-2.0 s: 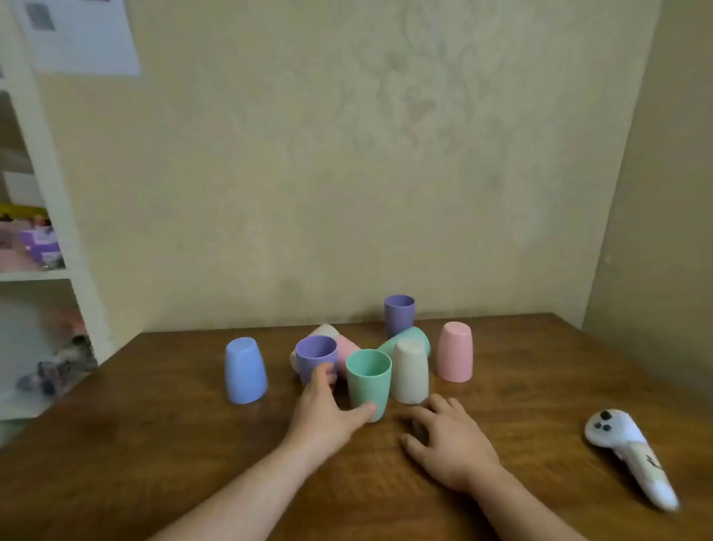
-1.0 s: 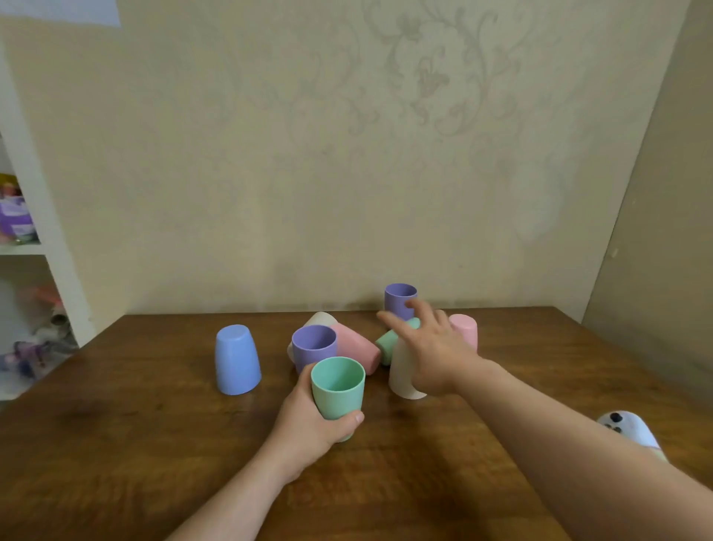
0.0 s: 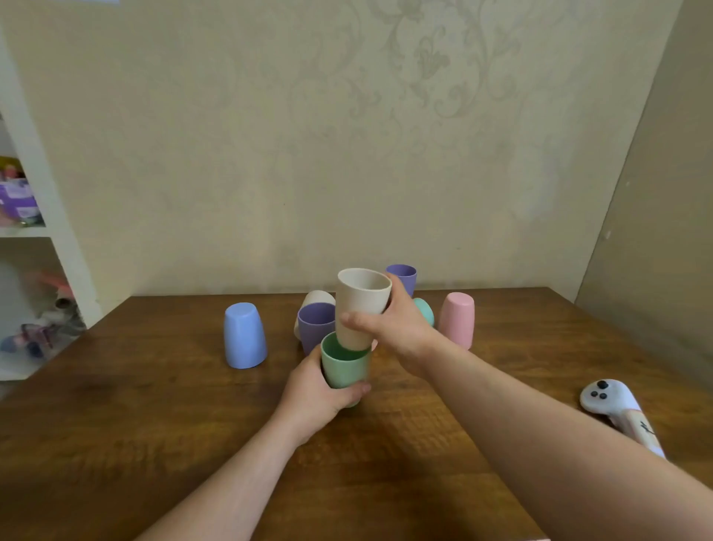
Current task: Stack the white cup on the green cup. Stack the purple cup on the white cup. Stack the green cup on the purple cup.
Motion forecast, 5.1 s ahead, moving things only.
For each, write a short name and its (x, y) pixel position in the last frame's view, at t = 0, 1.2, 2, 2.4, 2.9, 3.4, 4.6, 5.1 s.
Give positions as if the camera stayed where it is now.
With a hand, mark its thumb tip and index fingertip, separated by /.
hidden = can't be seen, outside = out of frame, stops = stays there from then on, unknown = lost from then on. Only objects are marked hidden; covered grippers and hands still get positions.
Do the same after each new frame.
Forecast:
green plastic cup: (345, 368) (392, 369) (372, 363) (361, 366) (361, 368) (358, 366) (336, 363) (341, 362)
white plastic cup: (361, 307) (395, 329) (373, 323) (363, 325) (371, 333) (355, 330) (334, 326) (349, 329)
purple plastic cup: (316, 326) (316, 326) (317, 329) (355, 258) (362, 295) (356, 298) (335, 294) (334, 293)
green plastic cup: (421, 313) (421, 313) (421, 313) (421, 313) (421, 313) (421, 313) (414, 316) (396, 234)
left hand: (371, 384)/(349, 348) (347, 382)/(352, 378) (337, 331)/(314, 309) (373, 250)/(349, 234) (382, 314)/(358, 283) (377, 339)/(351, 302) (362, 336)/(319, 302) (359, 296)/(331, 282)
right hand: (340, 318)/(362, 285) (374, 365)/(398, 321) (352, 346)/(378, 319) (340, 347)/(362, 324) (342, 349)/(362, 328) (358, 382)/(372, 323) (405, 329)/(427, 302) (382, 234)/(409, 219)

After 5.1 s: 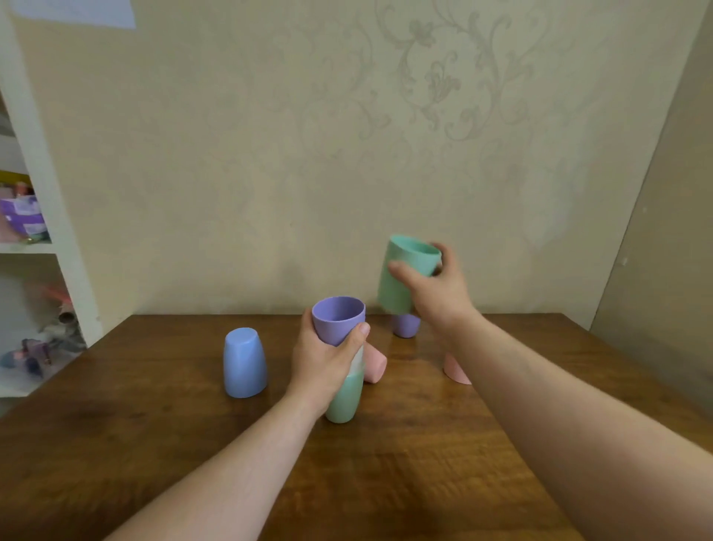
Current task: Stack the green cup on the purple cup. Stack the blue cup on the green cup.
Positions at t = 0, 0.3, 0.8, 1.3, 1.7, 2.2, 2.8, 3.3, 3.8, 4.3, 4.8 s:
green plastic cup: (344, 397) (343, 395) (344, 396) (343, 392) (341, 397) (338, 397) (338, 398) (339, 398) (340, 398) (340, 400) (302, 390)
white plastic cup: (353, 363) (354, 361) (349, 361) (344, 361) (341, 358) (341, 358) (342, 358) (342, 357) (343, 358) (349, 364) (306, 350)
purple plastic cup: (339, 322) (341, 325) (337, 333) (346, 333) (345, 334) (344, 332) (345, 332) (345, 332) (346, 333) (347, 330) (300, 328)
green plastic cup: (407, 274) (337, 258) (347, 296) (350, 298) (349, 298) (347, 297) (347, 297) (348, 297) (355, 309) (346, 305) (299, 300)
blue plastic cup: (244, 363) (244, 363) (244, 363) (244, 363) (244, 363) (260, 355) (250, 368) (326, 204) (345, 267) (347, 268) (300, 264)
left hand: (365, 326)/(335, 310) (370, 323)/(338, 306) (368, 347)/(341, 311) (368, 400)/(343, 341) (233, 371)/(277, 348) (277, 378)/(257, 334) (281, 389)/(242, 351) (352, 210)/(312, 178) (371, 288)/(334, 237) (370, 346)/(343, 281) (326, 349)/(296, 306)
right hand: (390, 263)/(418, 246) (318, 262)/(351, 222) (325, 315)/(351, 281) (324, 355)/(347, 316) (320, 362)/(346, 318) (316, 377)/(345, 322) (318, 376)/(346, 322) (318, 377)/(345, 322) (317, 379)/(345, 321) (320, 377)/(345, 322) (355, 337)/(366, 323)

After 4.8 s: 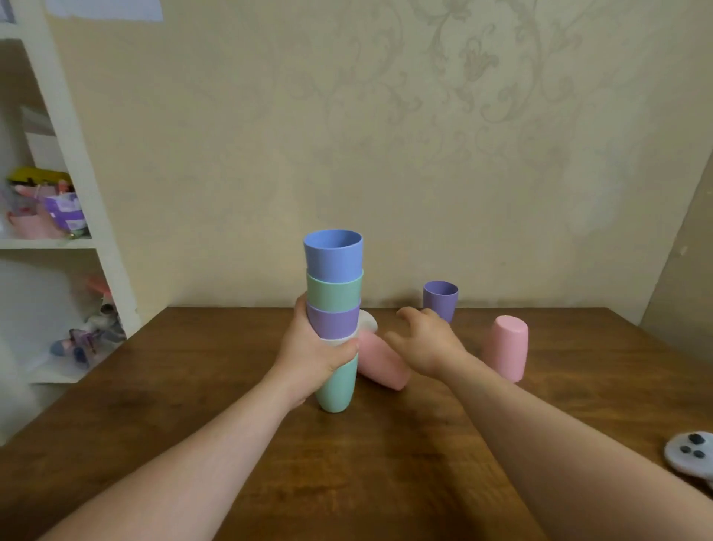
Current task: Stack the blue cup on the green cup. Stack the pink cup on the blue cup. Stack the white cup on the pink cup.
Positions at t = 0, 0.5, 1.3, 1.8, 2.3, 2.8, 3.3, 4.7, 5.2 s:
green plastic cup: (336, 387) (343, 388) (369, 385) stops
white plastic cup: (340, 346) (342, 346) (363, 356) (363, 356) (363, 356) (373, 358) (381, 352) (377, 346) (377, 346)
purple plastic cup: (333, 322) (339, 323) (371, 330) (371, 330) (371, 330) (360, 324) (369, 319) (386, 319) (386, 319)
green plastic cup: (334, 294) (340, 294) (377, 306) (367, 296) (360, 294) (361, 298) (369, 295) (386, 298) (390, 299)
blue plastic cup: (334, 257) (339, 257) (367, 260) (364, 259) (358, 270) (366, 265) (366, 265) (376, 262) (376, 263)
pink plastic cup: (381, 360) (395, 363) (434, 371) (443, 172) (364, 223) (378, 226) stops
white plastic cup: (367, 323) (367, 323) (367, 323) (367, 323) (367, 323) (403, 355) (438, 347) (476, 156) (385, 173)
left hand: (359, 345)/(328, 300) (366, 344)/(337, 302) (397, 274)/(351, 231) (394, 278)/(348, 231) (394, 292)/(372, 270) (389, 326)/(358, 298) (399, 320)/(364, 291) (409, 270)/(373, 243) (406, 270)/(376, 244)
right hand: (389, 332)/(399, 318) (382, 381)/(402, 332) (416, 381)/(441, 332) (423, 160)/(457, 154) (344, 246)/(371, 204) (409, 327)/(428, 308) (432, 330)/(438, 325) (444, 147)/(477, 144) (355, 199)/(381, 182)

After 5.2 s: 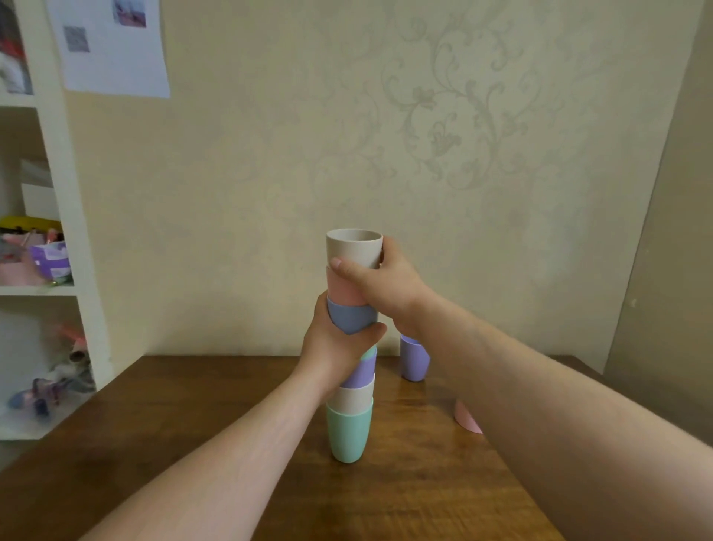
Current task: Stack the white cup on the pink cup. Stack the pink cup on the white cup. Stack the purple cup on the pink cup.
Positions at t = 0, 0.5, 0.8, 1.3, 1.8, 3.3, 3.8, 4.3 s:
green plastic cup: (365, 351) (360, 343) (366, 347) (356, 345) (355, 344) (355, 344) (367, 340) (367, 320)
blue plastic cup: (352, 317) (355, 317) (362, 319) (350, 317) (353, 317) (360, 314) (358, 305) (358, 291)
pink plastic cup: (346, 289) (346, 289) (346, 289) (346, 289) (346, 289) (352, 284) (359, 278) (359, 278)
pink plastic cup: (466, 415) (466, 415) (466, 415) (438, 410) (413, 411) (356, 217) stops
left hand: (379, 324)/(352, 299) (384, 327)/(360, 309) (387, 332)/(364, 312) (376, 329)/(354, 311) (377, 308)/(324, 273) (379, 268)/(352, 250) (384, 305)/(352, 279) (380, 291)/(350, 264)
right hand: (332, 262)/(356, 246) (373, 284)/(396, 254) (488, 406)/(455, 351) (415, 435)/(443, 399) (395, 426)/(412, 387) (332, 230)/(368, 198) (345, 225)/(375, 198) (396, 322)/(413, 292)

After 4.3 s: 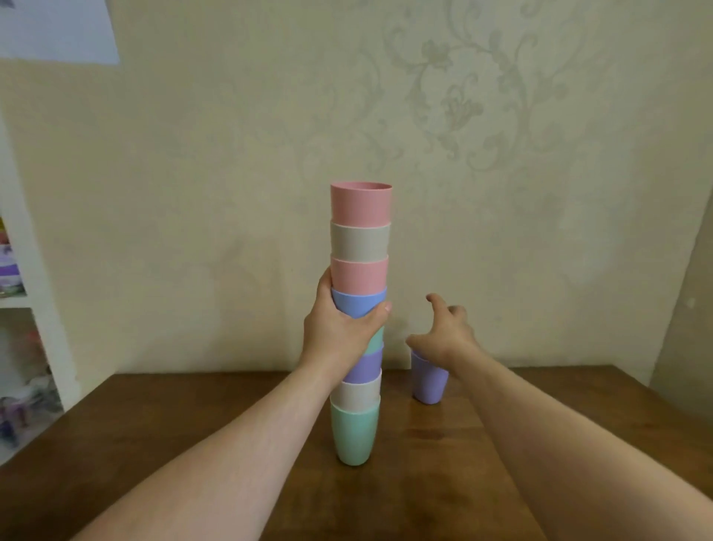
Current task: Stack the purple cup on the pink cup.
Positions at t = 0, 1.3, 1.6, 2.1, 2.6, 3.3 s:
green plastic cup: (354, 436) (354, 436) (354, 436) (354, 436) (357, 491) (364, 416)
white plastic cup: (356, 396) (356, 396) (356, 396) (356, 396) (358, 444) (365, 383)
purple plastic cup: (363, 368) (363, 368) (363, 368) (363, 368) (359, 413) (365, 357)
green plastic cup: (371, 339) (374, 393) (373, 393) (374, 396) (359, 380) (366, 329)
blue plastic cup: (359, 305) (356, 353) (359, 352) (357, 356) (359, 347) (366, 301)
pink plastic cup: (359, 277) (359, 277) (359, 277) (359, 277) (359, 309) (368, 272)
white plastic cup: (360, 242) (360, 242) (360, 242) (360, 242) (358, 269) (368, 240)
pink plastic cup: (361, 204) (361, 204) (361, 204) (361, 204) (356, 218) (368, 205)
purple plastic cup: (429, 377) (443, 411) (472, 117) (352, 159) (358, 164) (368, 165)
left hand: (387, 303)/(348, 268) (397, 366)/(354, 312) (402, 367)/(359, 308) (395, 369)/(351, 305) (383, 540)/(362, 449) (377, 442)/(356, 393)
right hand: (408, 337)/(428, 298) (407, 389)/(449, 374) (444, 61)/(488, 72) (315, 187)/(356, 169) (321, 505)/(352, 424) (348, 422)/(367, 384)

